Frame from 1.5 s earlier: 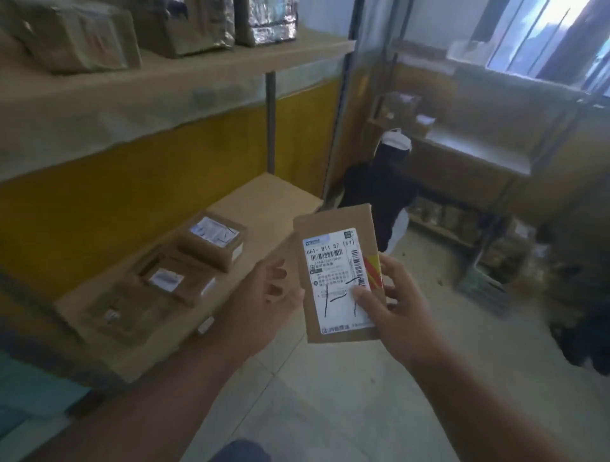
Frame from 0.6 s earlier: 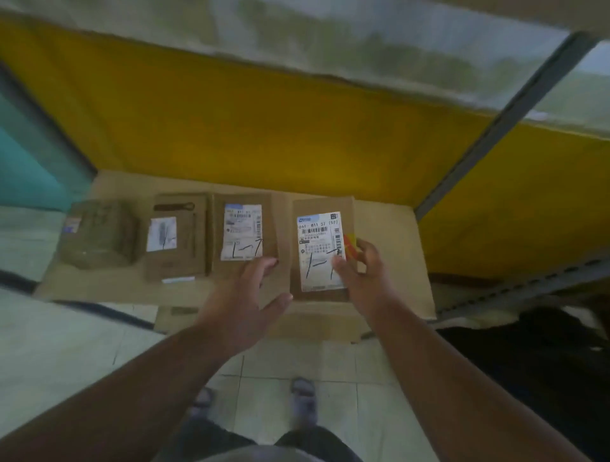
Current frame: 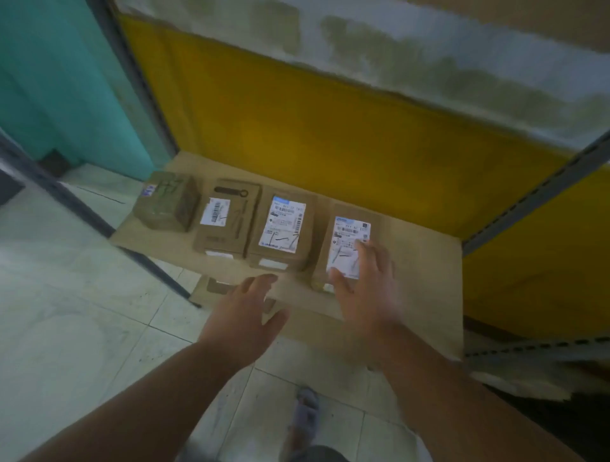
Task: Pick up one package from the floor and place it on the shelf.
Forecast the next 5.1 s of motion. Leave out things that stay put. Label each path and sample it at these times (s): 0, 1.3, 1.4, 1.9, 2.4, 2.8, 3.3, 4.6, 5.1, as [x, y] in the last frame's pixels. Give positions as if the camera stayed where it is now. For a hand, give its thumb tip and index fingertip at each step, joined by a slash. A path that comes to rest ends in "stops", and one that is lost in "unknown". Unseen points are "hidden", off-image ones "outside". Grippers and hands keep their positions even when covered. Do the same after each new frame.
left hand: [288, 307]/[275, 273] outside outside outside outside outside outside outside outside
right hand: [333, 269]/[356, 242] outside outside outside outside outside outside outside outside

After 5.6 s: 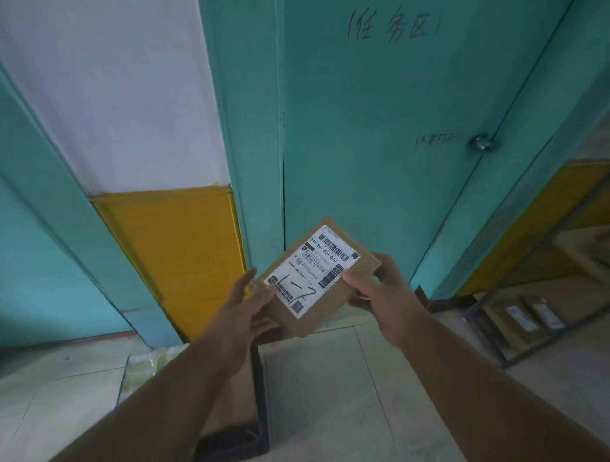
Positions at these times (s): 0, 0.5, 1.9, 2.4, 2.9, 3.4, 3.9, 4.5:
small brown box with white 1-7 label: [315, 276] [437, 270] outside outside outside outside outside hidden
left hand: [275, 287]/[262, 271] [409, 266]/[388, 256] outside outside outside outside outside outside
right hand: [344, 271]/[356, 257] [441, 293]/[461, 274] outside outside outside outside outside outside

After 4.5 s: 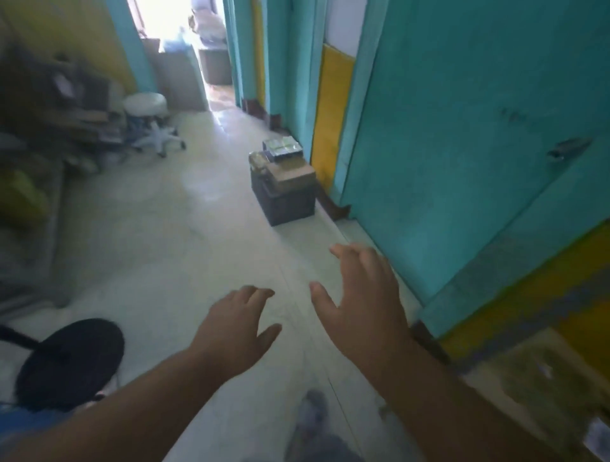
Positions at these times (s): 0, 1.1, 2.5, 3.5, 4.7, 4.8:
tape-wrapped brown parcel marked 1-6: [258, 162] [258, 162] [259, 158] [241, 141] [247, 57] [251, 55]
left hand: [282, 323]/[273, 289] [227, 101]/[228, 95] [250, 149]/[251, 147] [235, 125]/[231, 129] [229, 30]/[234, 35] [230, 26]/[239, 35]
right hand: [313, 280]/[332, 251] [242, 72]/[252, 64] [253, 141]/[261, 138] [234, 122]/[247, 123] [230, 27]/[246, 39] [235, 31]/[244, 37]

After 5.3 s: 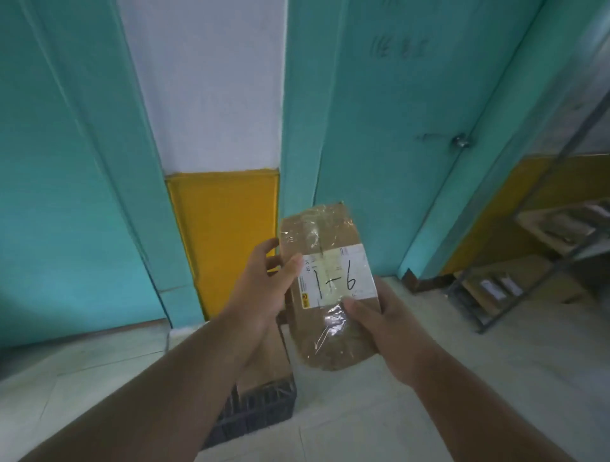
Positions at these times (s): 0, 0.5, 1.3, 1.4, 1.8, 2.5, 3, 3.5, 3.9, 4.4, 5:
tape-wrapped brown parcel marked 1-6: [327, 284] outside outside outside outside outside outside outside outside hidden hidden
left hand: [299, 252]/[283, 237] [588, 256]/[552, 234] outside outside outside outside outside outside outside outside outside
right hand: [343, 300]/[344, 281] outside outside outside outside outside outside outside outside outside outside

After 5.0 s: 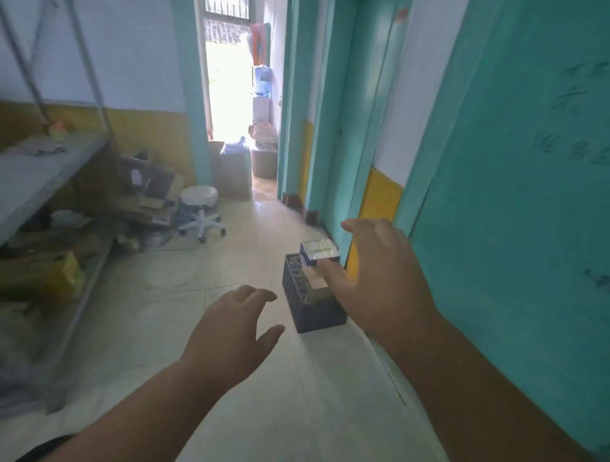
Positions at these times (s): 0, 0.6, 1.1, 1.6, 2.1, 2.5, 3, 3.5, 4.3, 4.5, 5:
large cardboard box with yellow tape marked 1-8: [319, 278] [319, 278] [319, 278] [319, 278] [326, 278] [327, 267] [328, 199] [316, 184] [327, 194] [328, 193] [337, 208]
left hand: [284, 326]/[277, 294] [299, 204]/[300, 195] [313, 186]/[315, 182] [312, 233]/[313, 234] [309, 268]/[308, 271] [310, 254]/[311, 260] [319, 181]/[319, 188] [310, 164]/[318, 160] [310, 177]/[315, 175] [311, 174]/[319, 169] [323, 186]/[330, 178]
right hand: [320, 255]/[339, 217] [315, 175]/[329, 163] [327, 166]/[338, 160] [328, 219]/[337, 218] [326, 268]/[335, 265] [325, 265]/[332, 267] [331, 187]/[345, 190] [320, 160]/[337, 163] [328, 184]/[335, 187] [328, 176]/[335, 183] [327, 192]/[347, 193]

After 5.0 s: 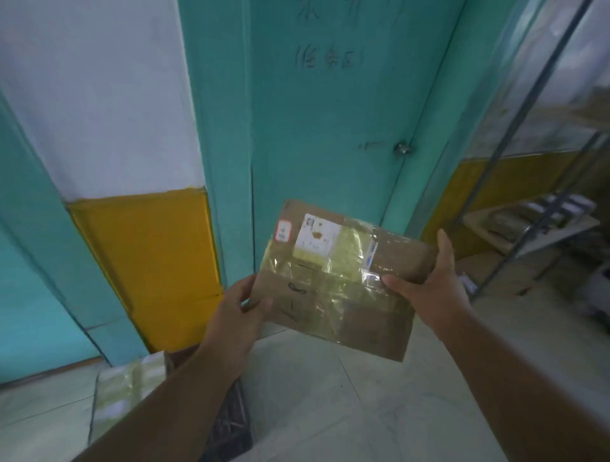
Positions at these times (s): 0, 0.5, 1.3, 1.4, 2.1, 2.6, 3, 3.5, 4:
large cardboard box with yellow tape marked 1-8: [341, 281] [544, 299] outside outside outside outside [565, 283] [501, 269] [503, 269]
left hand: [272, 296]/[264, 272] [507, 294]/[507, 262] outside outside outside outside [570, 291]/[549, 277] [511, 281]/[497, 270] [516, 286]/[505, 280]
right hand: [383, 277]/[430, 237] outside outside outside outside outside [575, 278]/[567, 268] [512, 264]/[507, 257] [515, 274]/[508, 266]

